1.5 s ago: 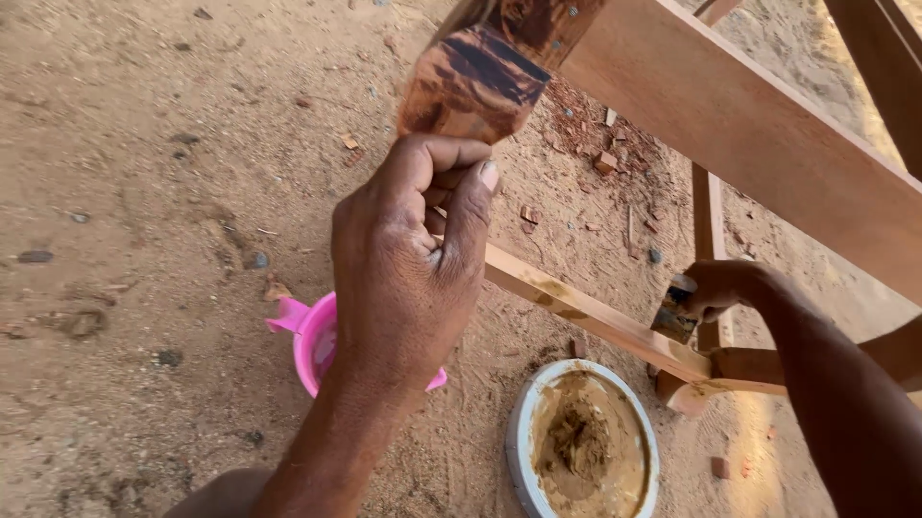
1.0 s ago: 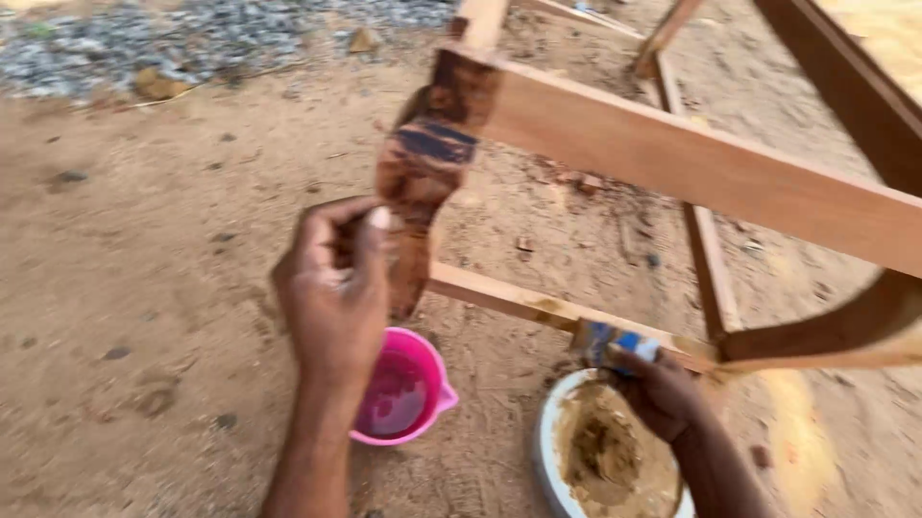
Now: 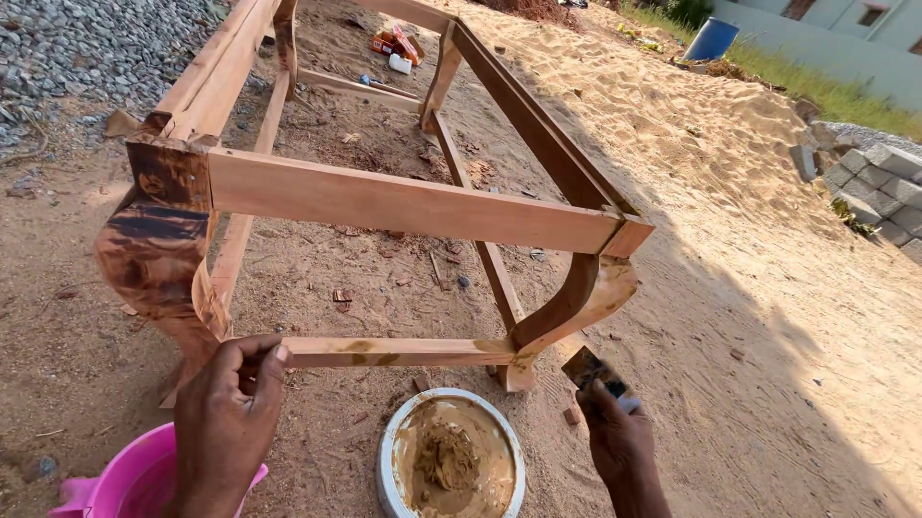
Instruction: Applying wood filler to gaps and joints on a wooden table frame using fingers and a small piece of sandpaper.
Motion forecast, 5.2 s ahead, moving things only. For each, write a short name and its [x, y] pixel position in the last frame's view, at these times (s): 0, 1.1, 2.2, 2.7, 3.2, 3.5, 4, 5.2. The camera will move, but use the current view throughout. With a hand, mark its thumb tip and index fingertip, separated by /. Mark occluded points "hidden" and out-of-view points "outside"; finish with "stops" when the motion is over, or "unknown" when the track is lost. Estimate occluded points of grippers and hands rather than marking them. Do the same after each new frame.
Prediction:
small blue metal putty scraper: [598, 380] [590, 259] [536, 316] [543, 310] [550, 303] [542, 325] [540, 292] [547, 311]
left hand: [282, 354]/[272, 346] [232, 343]/[226, 339] [231, 342]/[230, 337] [233, 344]/[231, 338] [231, 352]/[231, 344] [221, 344]/[221, 335] stops
right hand: [601, 388]/[600, 378] [595, 267]/[586, 265] [555, 320]/[551, 293] [554, 303]/[558, 287] [564, 305]/[565, 296] [563, 335]/[560, 311] [554, 305]/[556, 269] [572, 317]/[581, 320]

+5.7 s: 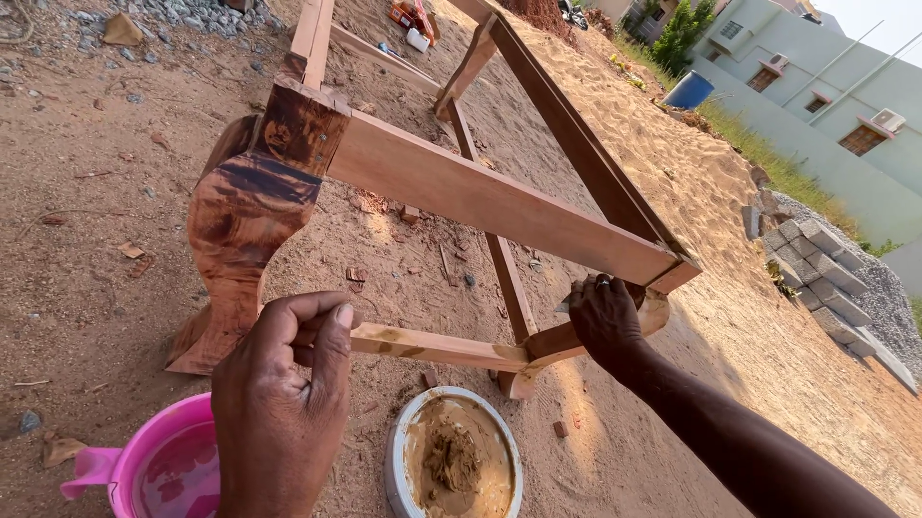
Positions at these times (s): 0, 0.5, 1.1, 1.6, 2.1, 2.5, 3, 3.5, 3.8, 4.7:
small blue metal putty scraper: [566, 304] [601, 320] [575, 335] [645, 320] [613, 401] [602, 397] [621, 391] [619, 391] [592, 404] [598, 327]
left hand: [345, 315]/[340, 308] [340, 320]/[333, 313] [346, 326]/[342, 314] [346, 322]/[337, 314] [375, 323]/[363, 317] [403, 330]/[391, 321] [420, 341]/[405, 334] [412, 348]/[397, 337] [412, 341]/[395, 334] [386, 349]/[368, 346]
right hand: [589, 308]/[594, 288] [632, 323]/[632, 315] [604, 334]/[583, 304] [647, 334]/[639, 328] [616, 406]/[622, 402] [606, 406]/[616, 402] [631, 398]/[626, 395] [629, 398]/[627, 386] [603, 401]/[606, 389] [590, 353]/[596, 349]

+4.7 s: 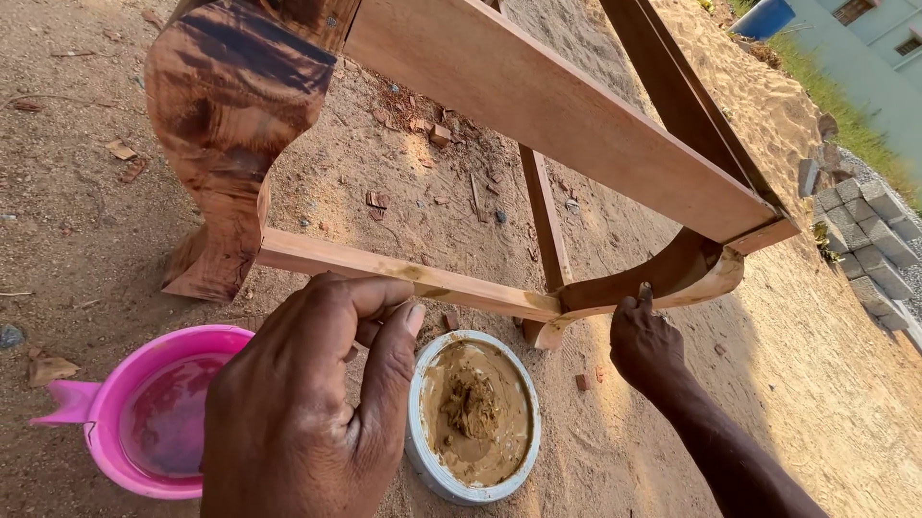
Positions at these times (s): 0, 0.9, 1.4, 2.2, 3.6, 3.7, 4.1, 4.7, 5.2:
small blue metal putty scraper: [644, 295] [662, 280] hidden hidden hidden hidden hidden [556, 291] [581, 280]
left hand: [411, 313]/[385, 305] [431, 323]/[413, 316] [414, 317]/[401, 308] [386, 306]/[377, 300] [383, 289]/[368, 278] [380, 289]/[367, 279] [390, 284]/[377, 275] [387, 277]/[375, 272] [394, 280]/[381, 267]
right hand: [630, 322]/[637, 318] [692, 294]/[672, 275] [668, 284]/[639, 277] [669, 284]/[677, 274] [605, 295]/[612, 294] [600, 300]/[608, 295] [622, 281]/[636, 278] [568, 307]/[579, 315] [599, 298]/[610, 296]

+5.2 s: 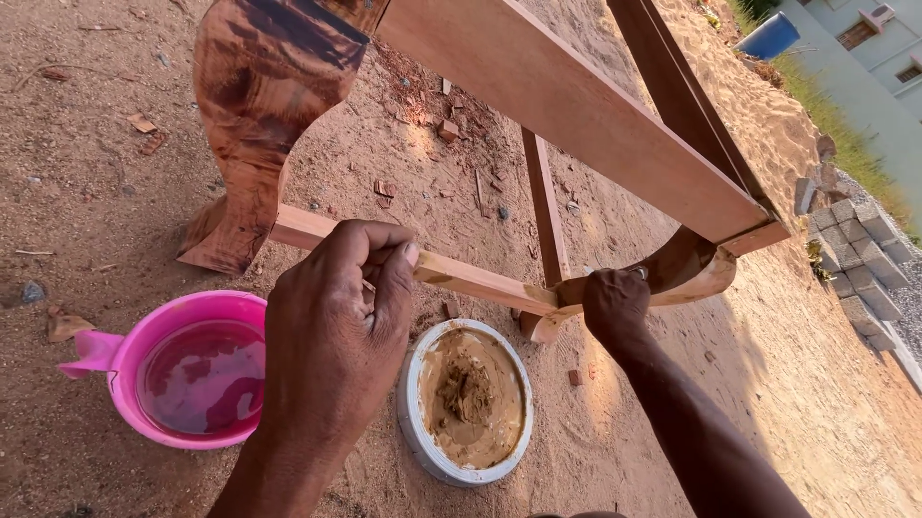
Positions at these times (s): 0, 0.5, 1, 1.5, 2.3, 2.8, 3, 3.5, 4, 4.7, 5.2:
small blue metal putty scraper: [582, 281] [611, 269] [602, 282] [594, 294] [584, 287] [619, 257] [599, 271] [619, 250] [579, 296] [590, 302] [727, 283]
left hand: [414, 256]/[403, 244] [422, 251]/[412, 245] [426, 256]/[414, 248] [414, 268]/[399, 258] [424, 270]/[411, 257] [431, 270]/[419, 259] [427, 272]/[411, 261] [441, 267]/[425, 258] [454, 263]/[435, 255] stops
right hand: [598, 299]/[608, 298] [625, 298]/[638, 287] [595, 299]/[604, 305] [605, 312]/[613, 320] [601, 302]/[609, 306] [629, 280]/[642, 276] [599, 294]/[612, 296] [627, 281]/[640, 276] [590, 296]/[599, 303] [587, 305]/[585, 304] [730, 288]/[726, 265]

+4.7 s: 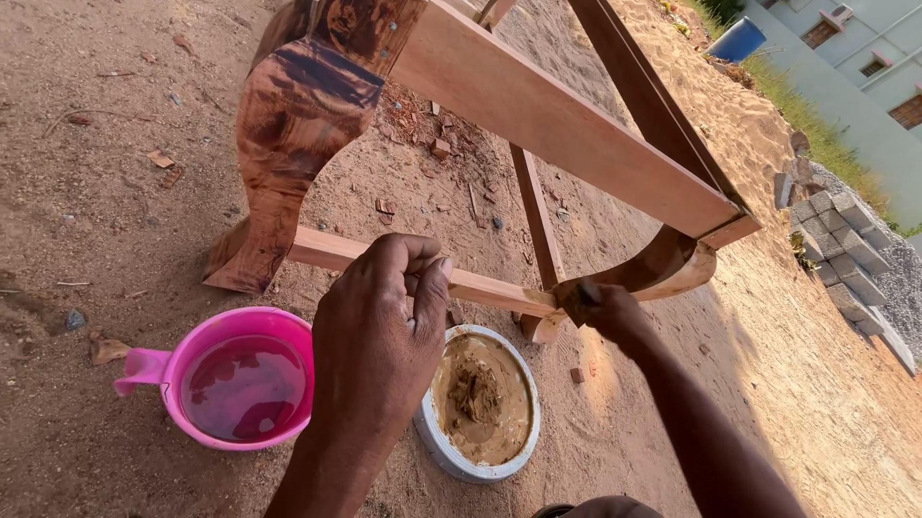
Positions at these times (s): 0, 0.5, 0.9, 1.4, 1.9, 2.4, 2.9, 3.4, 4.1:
small blue metal putty scraper: [578, 301] [696, 273] [646, 275] [625, 282] [650, 280] [637, 280] [654, 284] [628, 278] [633, 276]
left hand: [443, 268]/[428, 263] [447, 267]/[430, 266] [447, 269]/[431, 264] [435, 264]/[421, 258] [430, 265]/[419, 260] [424, 269]/[411, 262] [417, 268]/[404, 261] stops
right hand: [575, 304]/[574, 304] [698, 277]/[694, 257] [655, 273]/[635, 269] [634, 279]/[631, 272] [656, 282]/[648, 268] [649, 286]/[647, 285] [664, 284]/[682, 282] [621, 275]/[622, 267] [642, 274]/[633, 265]

